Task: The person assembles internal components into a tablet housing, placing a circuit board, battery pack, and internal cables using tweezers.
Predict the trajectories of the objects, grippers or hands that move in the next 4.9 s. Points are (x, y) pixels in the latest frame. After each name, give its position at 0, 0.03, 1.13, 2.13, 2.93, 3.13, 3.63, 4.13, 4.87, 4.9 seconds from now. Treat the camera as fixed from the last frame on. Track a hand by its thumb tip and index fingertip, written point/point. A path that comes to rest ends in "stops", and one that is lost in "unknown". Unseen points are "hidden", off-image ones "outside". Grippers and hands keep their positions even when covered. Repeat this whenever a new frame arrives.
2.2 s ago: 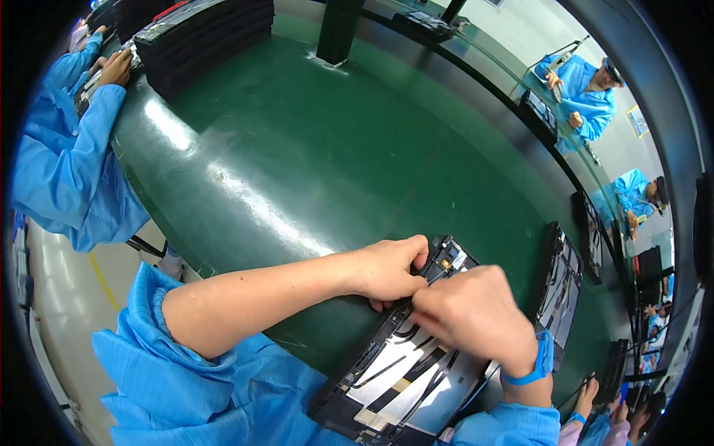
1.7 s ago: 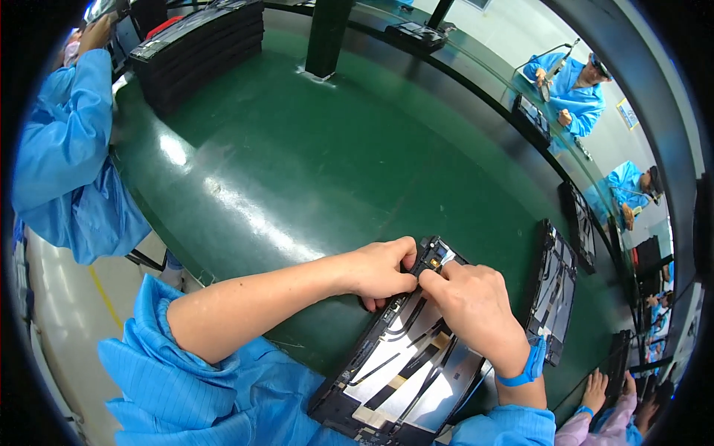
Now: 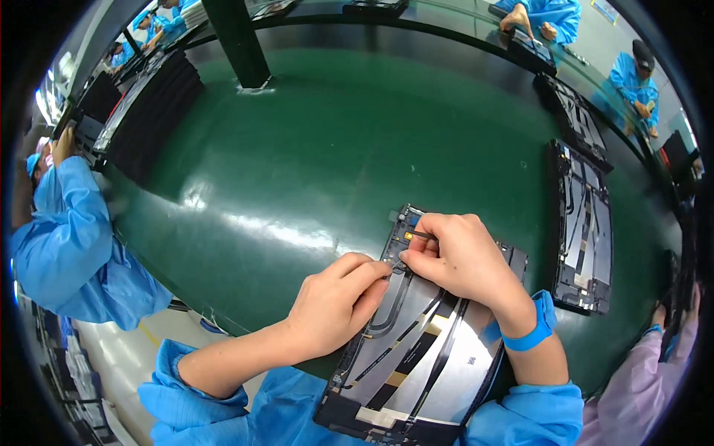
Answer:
open black tablet housing with silver plate: (422, 337) (424, 337) (451, 354) (483, 345) (476, 348) (477, 330) (535, 83) (527, 69) (601, 102) (601, 102)
thin black tweezers: (424, 235) (424, 235) (431, 236) (405, 236) (476, 365) hidden hidden hidden hidden hidden
left hand: (385, 285)/(389, 268) (384, 285)/(388, 266) (396, 277)/(387, 255) (379, 293)/(394, 267) (330, 391)/(331, 348) (331, 389)/(326, 336) (433, 75)/(447, 94) (471, 62)/(443, 45) (567, 285)/(548, 232) (566, 282)/(548, 232)
right hand: (407, 253)/(422, 246) (406, 253)/(422, 246) (421, 257)/(426, 251) (402, 252)/(408, 233) (473, 382)/(478, 367) (478, 353)/(481, 343) (474, 303)/(498, 305) (479, 309)/(496, 313) (617, 268)/(605, 273) (616, 267)/(600, 276)

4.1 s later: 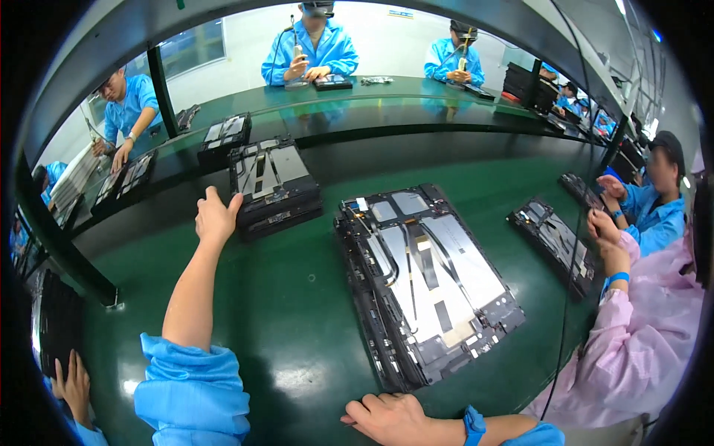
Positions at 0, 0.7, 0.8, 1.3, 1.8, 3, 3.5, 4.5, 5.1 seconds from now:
open black tablet housing with silver plate: (271, 173) (265, 209) (265, 209) (265, 209) (265, 209) (265, 209) (265, 209) hidden hidden
open black tablet housing with silver plate: (433, 277) (428, 270) (429, 271) (440, 276) (263, 386) (292, 421) outside outside outside
thin black tweezers: hidden hidden hidden (514, 278) hidden hidden hidden hidden (267, 387)
left hand: (237, 193)/(212, 191) (410, 360)/(367, 320) (409, 357)/(368, 319) (395, 344)/(372, 312) (171, 261)/(179, 244) outside outside outside (249, 414)/(248, 408)
right hand: (344, 418)/(362, 413) (482, 283)/(480, 288) (481, 284)/(476, 295) (492, 282)/(483, 281) outside/(381, 441) (308, 347)/(332, 306) (320, 390)/(341, 346) (255, 445)/(249, 442) (269, 393)/(267, 386)

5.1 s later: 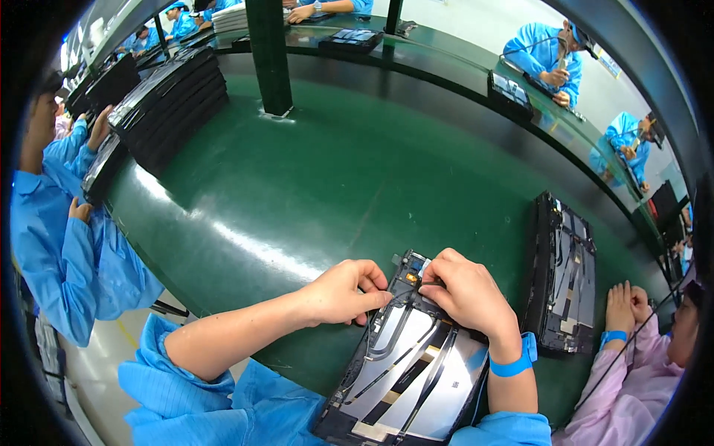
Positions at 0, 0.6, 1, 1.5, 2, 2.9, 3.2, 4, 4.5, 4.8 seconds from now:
open black tablet housing with silver plate: (411, 362) (414, 360) (415, 356) (416, 359) (415, 360) (420, 355) (424, 351) (429, 353) stops
thin black tweezers: (431, 283) (436, 292) (435, 292) (432, 289) (438, 294) (425, 317) (420, 318) (412, 320) stops
left hand: (391, 298)/(382, 292) (386, 313)/(379, 298) (386, 312)/(376, 299) (384, 311)/(377, 296) (384, 311)/(378, 296) (385, 311)/(382, 279) (387, 294)/(406, 244) (390, 301)/(444, 266) (413, 297)/(455, 276) (389, 301)/(439, 248)
right hand: (425, 290)/(432, 282) (422, 297)/(429, 292) (421, 300)/(427, 292) (418, 298)/(427, 292) (422, 301)/(428, 295) (423, 326)/(433, 326) (421, 325)/(429, 325) (416, 324)/(425, 325) stops

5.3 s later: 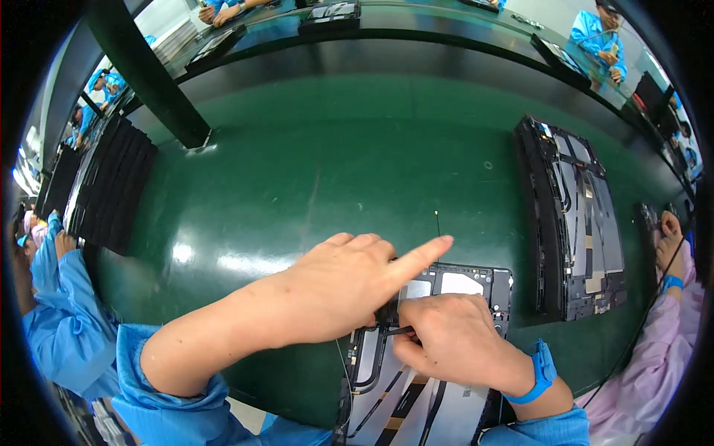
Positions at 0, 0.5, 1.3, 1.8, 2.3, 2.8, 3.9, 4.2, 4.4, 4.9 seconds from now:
thin black tweezers: (400, 331) (438, 320) (492, 300) (484, 308) (485, 312) (483, 320) (505, 321) (503, 313) (513, 327) (505, 289)
left hand: (371, 318)/(438, 240) (398, 290)/(443, 238) (446, 347)/(388, 319) (439, 353)/(392, 324) (450, 364)/(417, 327) (443, 385)/(440, 342) (459, 389)/(467, 341) (459, 384)/(466, 337) (467, 381)/(471, 330) (472, 379)/(476, 322)
right hand: (405, 336)/(418, 331) (452, 318)/(464, 309) (482, 302)/(495, 301) (478, 311)/(491, 310) (480, 323)/(489, 315) (476, 326)/(488, 322) (488, 335)/(498, 332) (485, 330)/(497, 329) (494, 332)/(510, 322) (494, 320)/(503, 310)

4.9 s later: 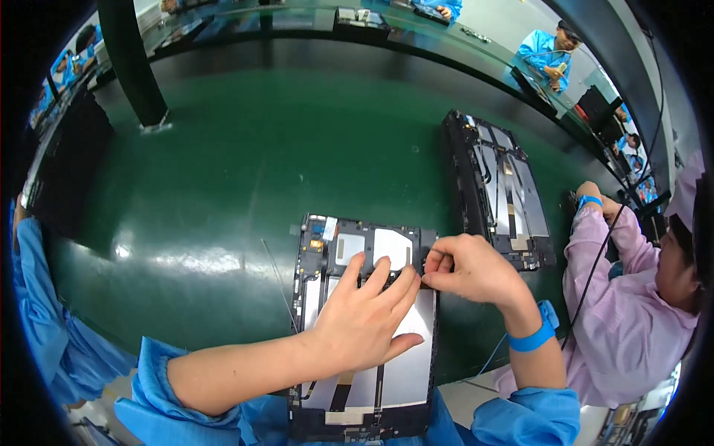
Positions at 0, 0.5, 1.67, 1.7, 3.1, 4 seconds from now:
thin black tweezers: (435, 251) (443, 279) (403, 240) (402, 238) (427, 291) (427, 291)
right hand: (428, 280)/(435, 272) (434, 288)/(448, 280) (398, 253)/(407, 244) (398, 253)/(408, 244) (428, 297)/(440, 298) (429, 296)/(440, 296)

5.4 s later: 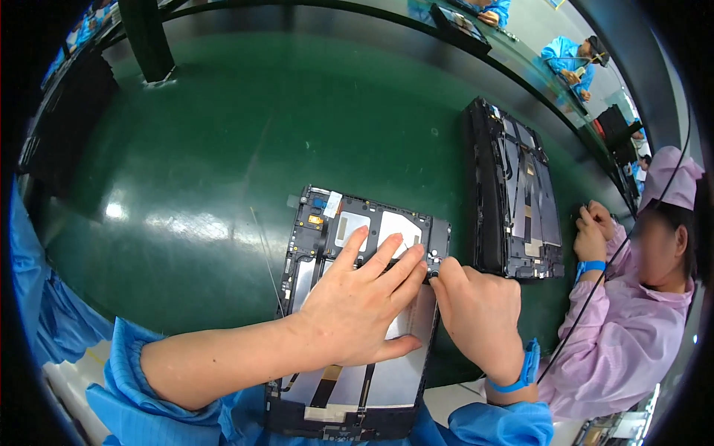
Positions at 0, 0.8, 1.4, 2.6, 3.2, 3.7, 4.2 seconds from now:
open black tablet housing with silver plate: (359, 316) (358, 324) (347, 344) (349, 331) (356, 325) stops
thin black tweezers: (433, 274) hidden hidden (307, 291) (319, 296) (315, 299) (340, 248)
left hand: (415, 341)/(414, 265) (291, 385)/(259, 314) (310, 400)/(279, 357) (320, 389)/(301, 350) (330, 398)/(313, 361) (329, 395)/(311, 357) (332, 393)/(311, 355)
right hand: (439, 281)/(451, 283) (394, 298)/(388, 289) (312, 343)/(304, 332) (302, 320)/(313, 302) (311, 317)/(317, 306) (307, 316)/(317, 303) (326, 270)/(333, 258)

